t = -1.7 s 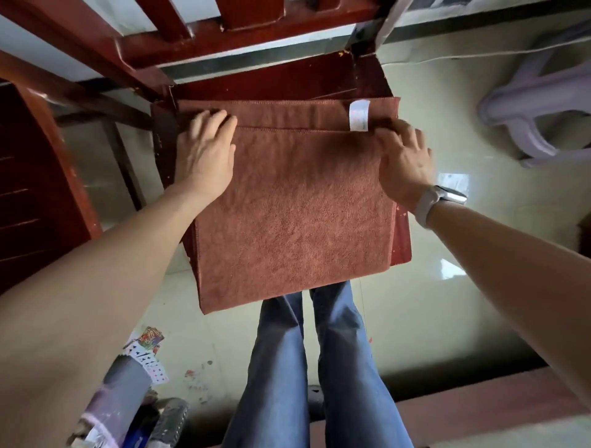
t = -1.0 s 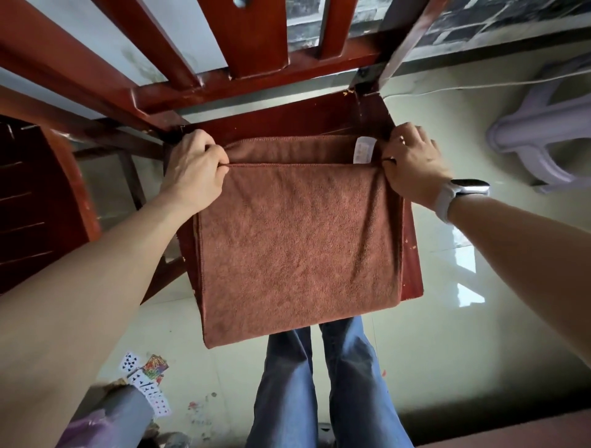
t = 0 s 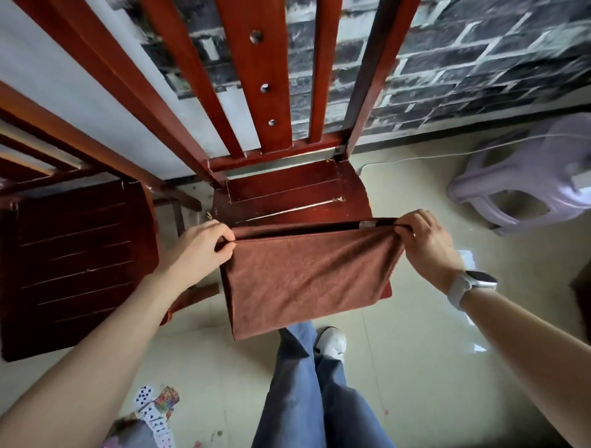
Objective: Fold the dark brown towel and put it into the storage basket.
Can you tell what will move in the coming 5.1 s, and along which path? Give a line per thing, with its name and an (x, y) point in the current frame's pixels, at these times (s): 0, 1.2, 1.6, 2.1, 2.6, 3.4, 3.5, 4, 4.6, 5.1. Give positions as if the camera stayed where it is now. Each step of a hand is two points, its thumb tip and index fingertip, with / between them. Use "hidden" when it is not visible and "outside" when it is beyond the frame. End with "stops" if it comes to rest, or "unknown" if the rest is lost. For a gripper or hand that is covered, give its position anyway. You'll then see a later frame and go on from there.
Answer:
dark brown towel: (309, 274) (574, 363) (572, 384) (460, 352) (373, 291) (292, 251) (297, 265) (300, 269) (294, 242) (295, 238)
left hand: (232, 242)/(232, 239) (130, 205)/(203, 189) (128, 221)/(195, 200) (164, 282)/(176, 252) (155, 225)/(167, 214) (195, 319)/(198, 315) (217, 340)/(222, 335) (234, 350)/(239, 345) (219, 233)/(223, 225) (222, 214)/(228, 211)
right hand: (400, 224)/(397, 224) outside outside outside outside (412, 287)/(406, 283) (400, 315)/(394, 311) (389, 324)/(385, 321) (370, 210)/(367, 210) (363, 194)/(363, 195)

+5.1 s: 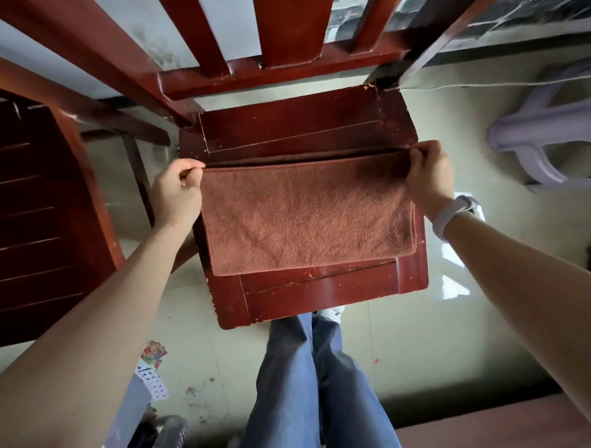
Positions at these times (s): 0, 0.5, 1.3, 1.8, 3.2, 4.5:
dark brown towel: (308, 212) (309, 206) (309, 208) (309, 203) (312, 198) (261, 205)
left hand: (196, 170)/(205, 165) (193, 158)/(200, 155) (234, 159)/(243, 156) (234, 148)/(236, 147) (286, 198)/(276, 162) (228, 237)/(245, 229)
right hand: (418, 150)/(415, 149) (414, 139)/(411, 139) (345, 148)/(337, 146) (353, 138)/(344, 133) (412, 174)/(420, 167) (264, 195)/(262, 203)

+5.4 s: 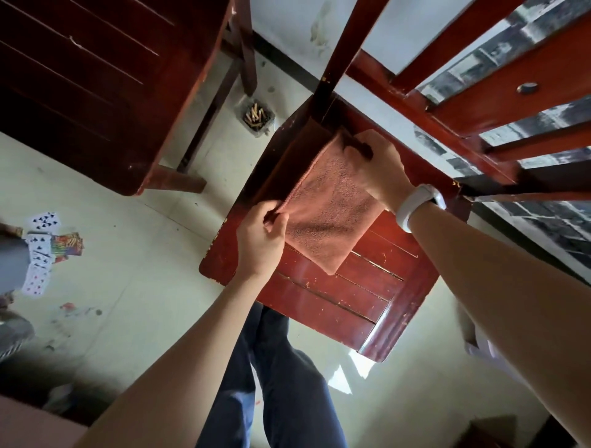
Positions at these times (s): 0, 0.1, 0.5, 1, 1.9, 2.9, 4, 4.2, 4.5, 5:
dark brown towel: (325, 197) (323, 195) (308, 194) (317, 191) (324, 194) (364, 202) outside outside outside outside
left hand: (283, 210)/(277, 200) (282, 205)/(273, 199) (256, 195)/(251, 195) (296, 207)/(294, 175) (288, 204)/(287, 172) (346, 161)/(338, 140) outside outside outside outside
right hand: (345, 147)/(342, 145) (343, 142)/(340, 140) (319, 128)/(321, 119) (327, 188)/(330, 160) (338, 237)/(343, 216) (378, 237)/(372, 241) outside outside outside outside

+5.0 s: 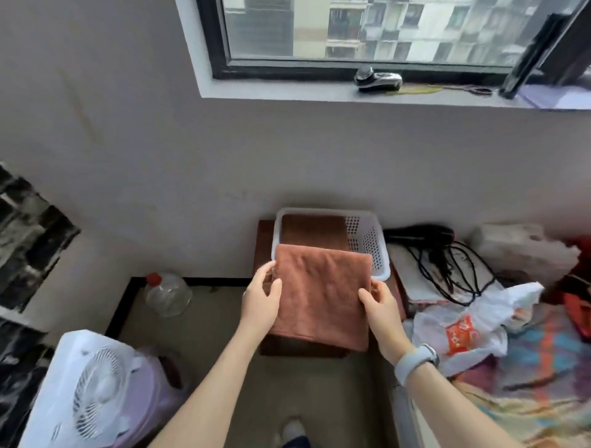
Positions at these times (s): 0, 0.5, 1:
dark brown towel: (321, 296) (314, 234) (313, 237)
left hand: (278, 278)/(278, 260) (282, 228)/(281, 217) (302, 228)/(295, 217)
right hand: (359, 287)/(357, 276) (341, 226)/(341, 219) (323, 229)/(321, 217)

